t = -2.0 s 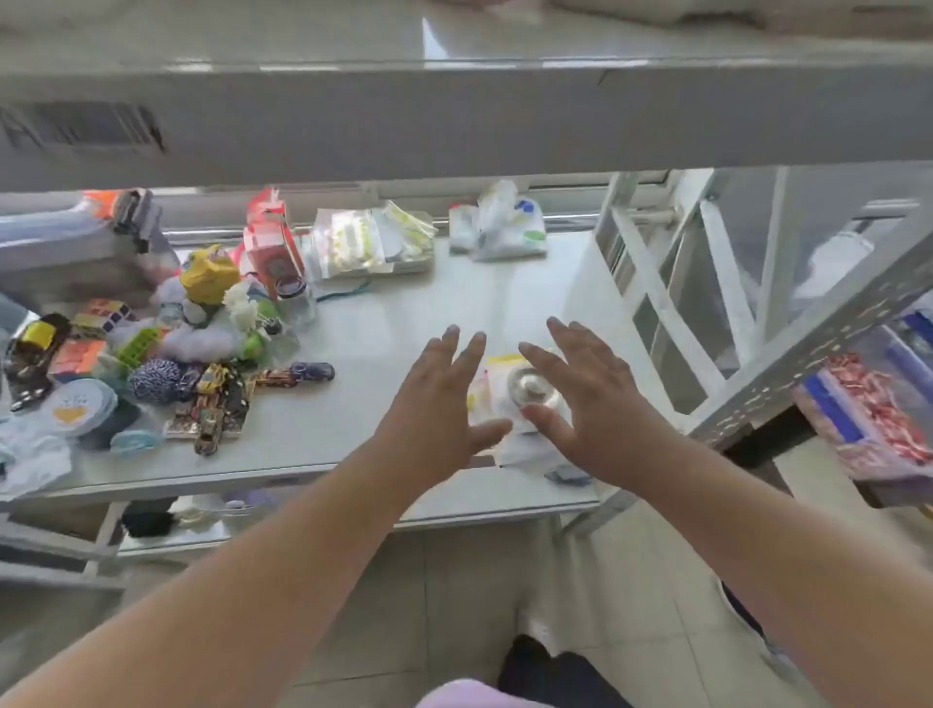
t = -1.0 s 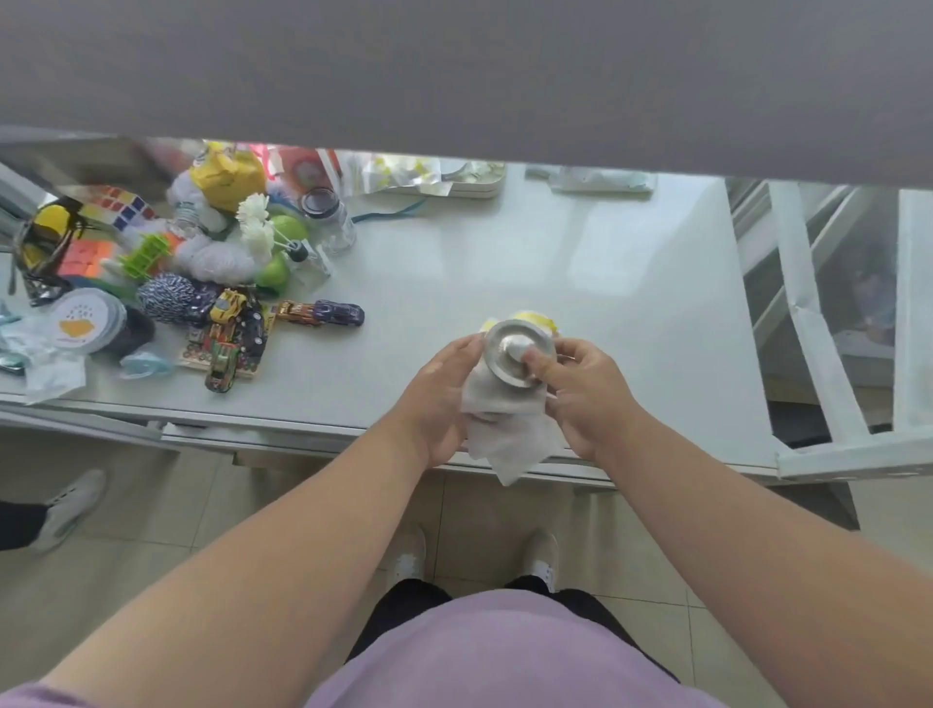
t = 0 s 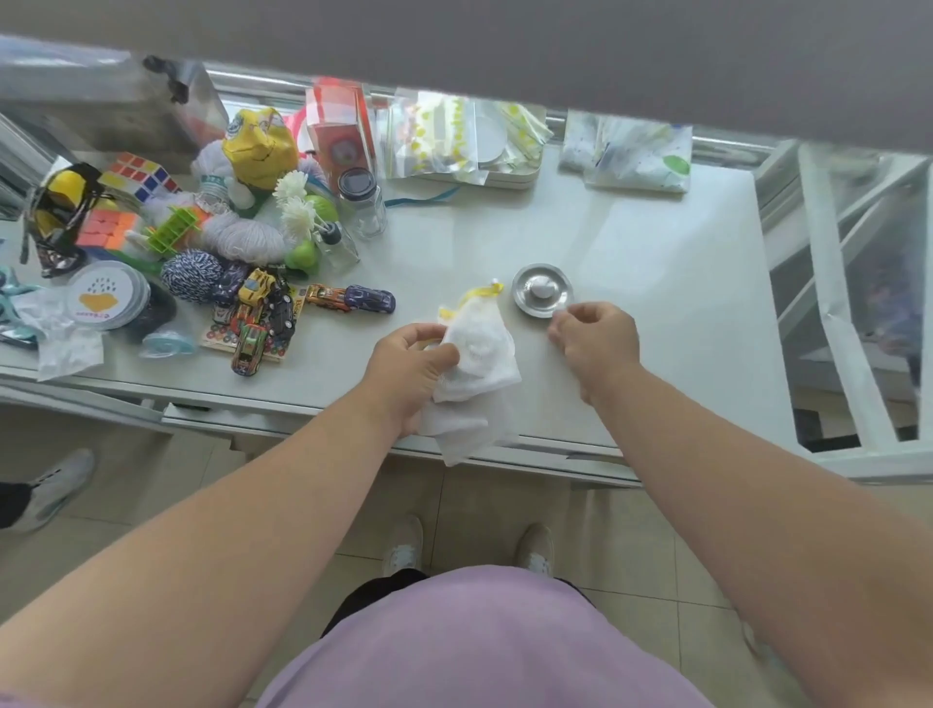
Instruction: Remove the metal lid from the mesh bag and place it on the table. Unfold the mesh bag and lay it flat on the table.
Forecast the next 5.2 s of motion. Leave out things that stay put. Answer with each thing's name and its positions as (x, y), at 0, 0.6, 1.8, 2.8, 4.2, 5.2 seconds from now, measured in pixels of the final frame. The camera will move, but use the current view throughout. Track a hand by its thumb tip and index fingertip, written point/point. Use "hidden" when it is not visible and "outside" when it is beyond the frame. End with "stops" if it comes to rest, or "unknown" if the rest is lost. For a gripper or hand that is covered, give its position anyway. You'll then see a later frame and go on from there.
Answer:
round metal lid: hidden (531, 348) (548, 321) stops
round metal lid: hidden hidden (499, 405) hidden hidden (534, 370)
yellow-trimmed mesh bag: (477, 350) (475, 360) (468, 375) (536, 389) (646, 293) (646, 293)
yellow-trimmed mesh bag: hidden hidden hidden hidden (623, 392) (715, 302)
left hand: (458, 360)/(456, 336) (455, 372)/(458, 342) (440, 370)/(451, 355) (545, 384)/(546, 341) (648, 334)/(639, 316) (630, 355)/(623, 331)
right hand: (560, 312)/(565, 318) (547, 360)/(553, 366) (519, 409)/(525, 407) (581, 360)/(568, 373) (679, 351)/(677, 356) (793, 275)/(780, 266)

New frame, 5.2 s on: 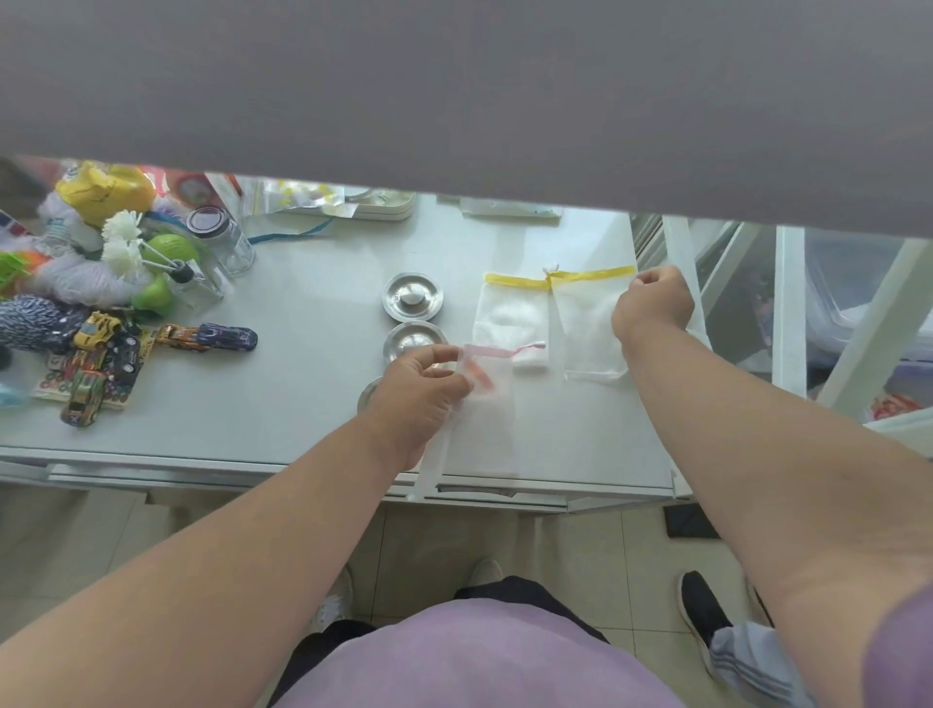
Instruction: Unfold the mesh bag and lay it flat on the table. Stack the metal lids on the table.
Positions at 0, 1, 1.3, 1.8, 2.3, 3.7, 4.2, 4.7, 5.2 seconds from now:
round metal lid: (413, 343) (413, 343) (413, 343) (413, 343) (413, 343) (409, 351) (394, 347) stops
round metal lid: (370, 396) (370, 396) (370, 396) (370, 396) (370, 396) (370, 396) (370, 396) (380, 408) (389, 419)
pink-trimmed mesh bag: (484, 409) (509, 413) (508, 417) stops
orange-trimmed mesh bag: (453, 420) (419, 444) (379, 448) (588, 436) (599, 434) stops
left hand: (476, 380)/(471, 356) (407, 416)/(414, 383) (395, 407)/(405, 370) (540, 396)/(553, 368) (538, 381)/(534, 353) (373, 338)/(381, 311) (376, 352)/(384, 338) (372, 387)/(370, 362) (373, 413)/(376, 396)
right hand: (647, 292)/(637, 284) (519, 380)/(523, 389) (517, 389)/(552, 369) (604, 407)/(605, 401) (608, 407)/(647, 372) (428, 346)/(433, 326) (415, 360)/(412, 349) (400, 402)/(410, 375) (401, 430)/(405, 417)

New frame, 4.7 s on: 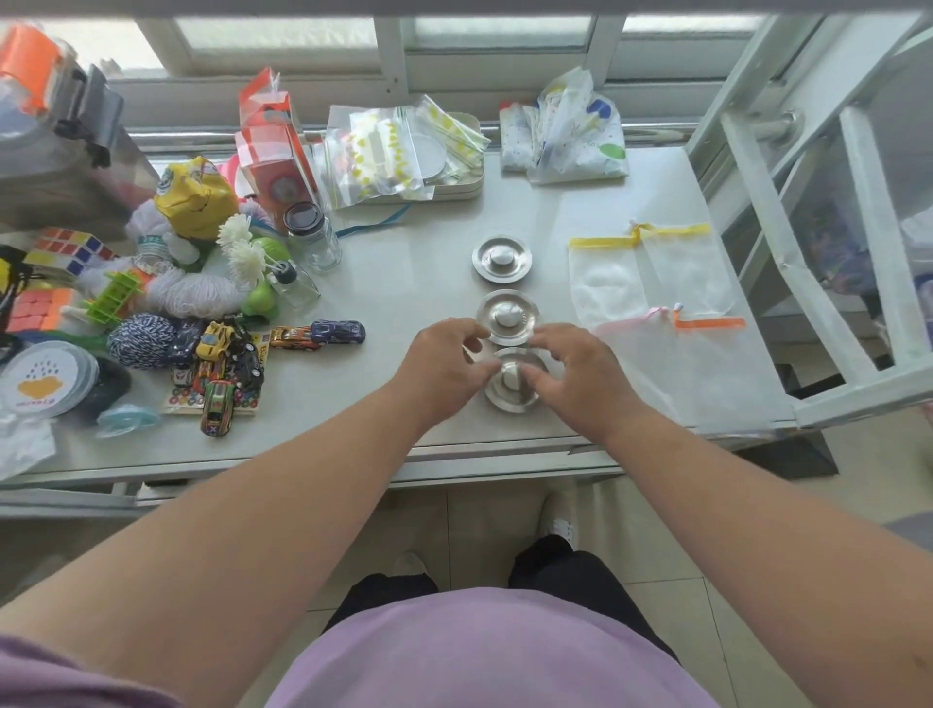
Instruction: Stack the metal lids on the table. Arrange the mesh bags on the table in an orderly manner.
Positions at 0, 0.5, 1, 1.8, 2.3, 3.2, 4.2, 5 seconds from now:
round metal lid: (512, 380) (518, 390) (516, 396) (579, 398) stops
yellow-trimmed mesh bag: (688, 270) (688, 270) (688, 270) (688, 270) (688, 270) (685, 250) (683, 264) (683, 264)
pink-trimmed mesh bag: (646, 368) (646, 368) (646, 368) (646, 368) (646, 368) (646, 368) (646, 368) (621, 384)
left hand: (498, 360)/(486, 338) (502, 386)/(498, 371) (499, 389)/(491, 371) (599, 306)/(590, 286) (577, 297)/(577, 306) (583, 301)/(564, 296) (659, 304)/(659, 274) (626, 375)/(638, 332)
right hand: (527, 372)/(529, 345) (531, 399)/(530, 386) (528, 400)/(527, 388) (658, 302)/(654, 290) (640, 298)/(624, 285) (646, 283)/(635, 254) (683, 309)/(674, 288) (634, 403)/(641, 381)

